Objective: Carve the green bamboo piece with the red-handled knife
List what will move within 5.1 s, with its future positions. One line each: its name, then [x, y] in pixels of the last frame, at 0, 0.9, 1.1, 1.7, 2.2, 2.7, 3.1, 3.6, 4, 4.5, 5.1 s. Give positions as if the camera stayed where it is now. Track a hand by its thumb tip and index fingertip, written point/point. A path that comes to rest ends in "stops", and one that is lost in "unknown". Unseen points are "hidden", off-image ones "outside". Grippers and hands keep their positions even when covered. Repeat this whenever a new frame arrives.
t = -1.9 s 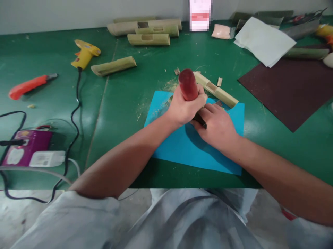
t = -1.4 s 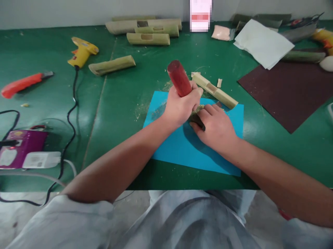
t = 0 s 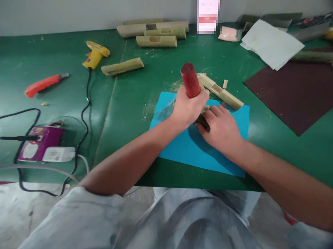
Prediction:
red-handled carving knife: [191, 84] [191, 80] [194, 81] [190, 79] [187, 72] [191, 81] [190, 75] [192, 81] [184, 86] [181, 95] [173, 88]
green bamboo piece: [202, 120] [201, 119] [201, 120] [200, 119] [200, 115] [202, 119] [202, 117] [202, 120] [200, 123] [198, 124] [195, 121]
left hand: [207, 93]/[197, 101] [205, 94]/[198, 102] [208, 95]/[199, 101] [206, 92]/[197, 102] [205, 91]/[193, 99] [206, 92]/[197, 100] [207, 90]/[195, 100] [205, 93]/[198, 102] [205, 97]/[193, 107] [204, 98]/[193, 110] [201, 92]/[187, 108]

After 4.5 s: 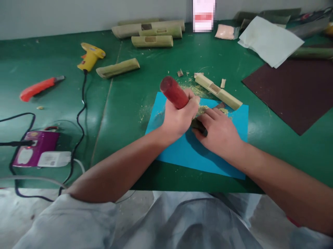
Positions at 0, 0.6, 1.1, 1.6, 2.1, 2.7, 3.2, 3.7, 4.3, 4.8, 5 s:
red-handled carving knife: [176, 95] [167, 89] [174, 96] [169, 85] [176, 93] [173, 86] [105, 36] [135, 46] [165, 92] stops
green bamboo piece: [196, 124] [193, 122] [193, 123] [192, 121] [193, 122] [193, 121] [185, 115] [186, 117] [192, 121] stops
left hand: [200, 99]/[189, 111] [197, 92]/[183, 109] [202, 95]/[188, 112] [198, 94]/[182, 110] [202, 97]/[188, 110] [204, 86]/[188, 105] [177, 44]/[160, 83] [187, 47]/[173, 91] [189, 87]/[181, 105] stops
right hand: [196, 126]/[196, 126] [194, 126]/[196, 126] [194, 127]/[195, 126] [193, 127]/[195, 126] [194, 127]/[196, 126] [194, 127]/[196, 126] [198, 122]/[195, 112] [198, 123]/[195, 113] [200, 129]/[199, 122] stops

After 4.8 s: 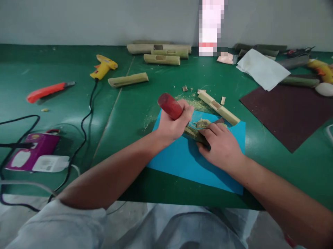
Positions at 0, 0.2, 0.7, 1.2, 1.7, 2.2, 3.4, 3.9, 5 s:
red-handled carving knife: [173, 109] [173, 109] [177, 112] [177, 112] [171, 111] [174, 115] [182, 105] [180, 110] [170, 111]
left hand: [196, 105]/[187, 121] [196, 106]/[188, 120] [196, 112]/[191, 120] [198, 109]/[191, 119] [184, 112]/[188, 120] [196, 110]/[189, 119] [204, 103]/[194, 115] [199, 107]/[192, 118] [191, 106]/[187, 115]
right hand: [200, 141]/[200, 136] [200, 141]/[200, 136] [192, 138]/[196, 135] [191, 139]/[194, 135] stops

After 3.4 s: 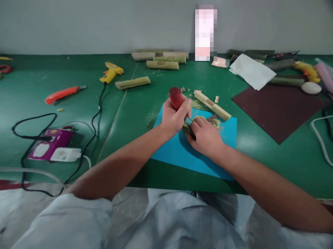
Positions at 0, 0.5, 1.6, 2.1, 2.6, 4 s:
red-handled carving knife: [177, 101] [176, 105] [168, 107] [166, 108] [167, 109] [165, 103]
left hand: [195, 98]/[188, 111] [191, 102]/[187, 113] [185, 102]/[183, 111] [182, 102]/[181, 112] [183, 103]/[180, 111] [180, 95]/[181, 110]

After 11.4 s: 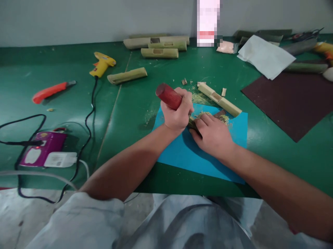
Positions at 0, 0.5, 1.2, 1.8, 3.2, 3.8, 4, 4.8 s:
red-handled carving knife: [171, 98] [166, 96] [167, 98] [173, 98] [165, 93] [170, 96] [170, 95] [175, 98]
left hand: [192, 90]/[188, 108] [185, 88]/[184, 105] [187, 91]/[185, 108] [193, 90]/[189, 109] [189, 88]/[184, 105] [192, 90]/[189, 106] [191, 88]/[188, 106] [195, 90]/[189, 108]

